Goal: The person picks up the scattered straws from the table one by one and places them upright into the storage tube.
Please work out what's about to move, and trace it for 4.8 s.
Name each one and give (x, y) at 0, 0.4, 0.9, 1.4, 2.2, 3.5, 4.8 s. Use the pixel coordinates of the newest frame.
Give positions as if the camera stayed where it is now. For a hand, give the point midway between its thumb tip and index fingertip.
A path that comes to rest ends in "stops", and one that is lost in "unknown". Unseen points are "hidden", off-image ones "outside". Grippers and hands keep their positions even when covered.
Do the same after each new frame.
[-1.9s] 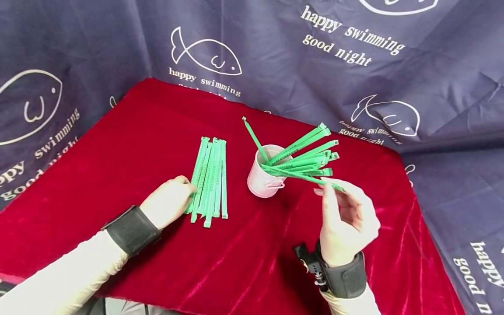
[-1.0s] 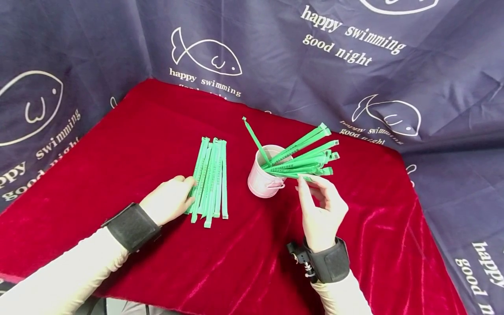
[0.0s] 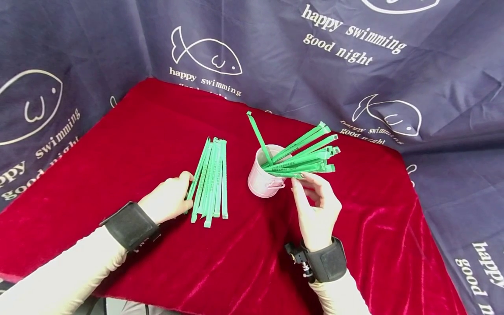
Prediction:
green wrapped straw: (198, 173) (200, 175) (212, 172) (220, 158) (253, 188) (315, 173) (294, 168)
left hand: (185, 191) (187, 195) (195, 202) (197, 194) (216, 197) (204, 190) (201, 183)
right hand: (297, 178) (299, 179) (299, 181) (297, 184) (288, 180) (346, 183) (305, 169)

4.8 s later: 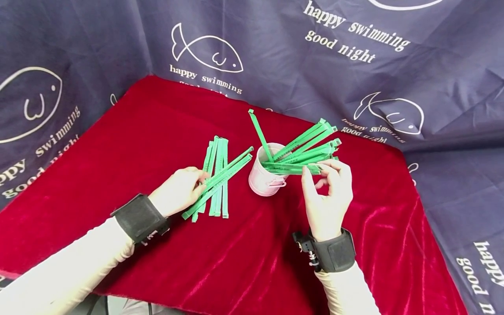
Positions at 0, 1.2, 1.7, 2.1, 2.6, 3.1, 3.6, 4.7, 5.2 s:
green wrapped straw: (219, 178) (228, 144) (251, 181) (255, 184) (264, 186) (293, 169) (286, 170) (285, 169) hidden
left hand: (202, 182) (209, 172) (225, 188) (230, 194) (222, 192) (201, 198) (198, 198) (199, 196) (204, 196)
right hand: (307, 168) (304, 174) (271, 175) (273, 186) (284, 186) (305, 173) (292, 170) (296, 178) (270, 179)

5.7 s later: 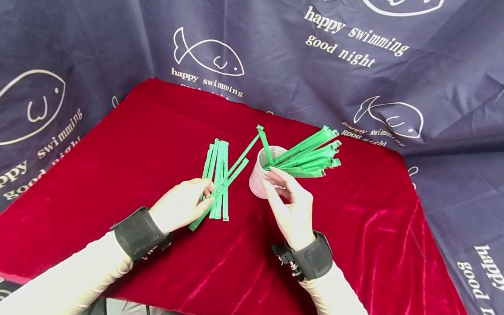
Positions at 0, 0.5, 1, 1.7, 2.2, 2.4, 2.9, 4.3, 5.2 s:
green wrapped straw: (232, 170) (246, 173) (259, 183) (290, 176) (320, 177) (323, 177) (314, 178) (286, 170) hidden
green wrapped straw: (220, 194) (220, 194) (220, 194) (220, 194) (224, 188) (227, 189) (226, 189) (231, 163) (261, 184)
left hand: (207, 198) (218, 200) (224, 204) (208, 205) (203, 207) (202, 207) (202, 206) (205, 195) (221, 200)
right hand: (264, 178) (262, 173) (264, 182) (296, 174) (333, 178) (336, 179) (324, 179) (281, 172) (286, 181)

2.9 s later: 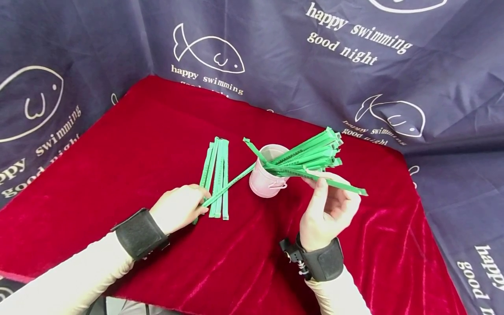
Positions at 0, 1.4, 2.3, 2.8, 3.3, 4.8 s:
green wrapped straw: (315, 178) (286, 169) hidden hidden hidden hidden
green wrapped straw: (226, 188) (231, 162) (261, 184) (260, 190) (295, 166) (298, 167)
left hand: (202, 205) (204, 194) (221, 199) (222, 201) (196, 188) (192, 197)
right hand: (325, 179) (282, 172) (287, 181) (280, 181) (320, 161) (311, 162)

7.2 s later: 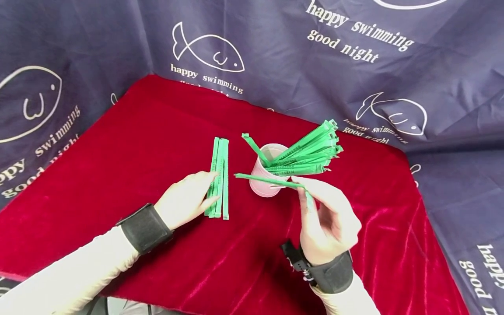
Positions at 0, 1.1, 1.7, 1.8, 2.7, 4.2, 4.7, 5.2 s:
green wrapped straw: (274, 182) (280, 173) (277, 172) (277, 172) hidden hidden hidden hidden
green wrapped straw: (212, 176) (208, 177) (220, 160) (222, 155) (254, 146) (306, 178) (286, 173) (280, 171)
left hand: (214, 187) (198, 193) (199, 184) (200, 182) (212, 175) (212, 210) (199, 207) (195, 198)
right hand: (301, 187) (290, 179) (282, 175) (282, 175) (290, 166) (334, 190) (300, 176) (281, 173)

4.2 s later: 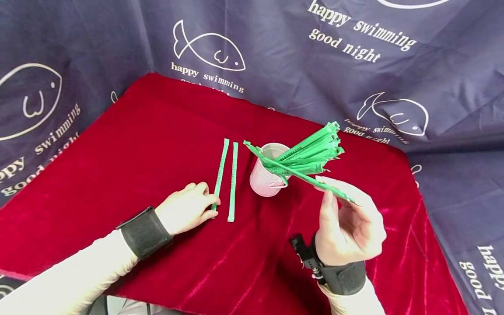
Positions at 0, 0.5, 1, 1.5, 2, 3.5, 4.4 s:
green wrapped straw: (307, 179) (287, 174) (281, 172) hidden hidden hidden hidden
green wrapped straw: (220, 176) (214, 176) (217, 172) (228, 153) (251, 145) (319, 185) (338, 171)
left hand: (212, 210) (199, 206) (195, 197) (198, 189) (210, 179) (240, 220) (214, 210)
right hand: (335, 192) (300, 177) (282, 173) (278, 170) (285, 168) (343, 184) (361, 169)

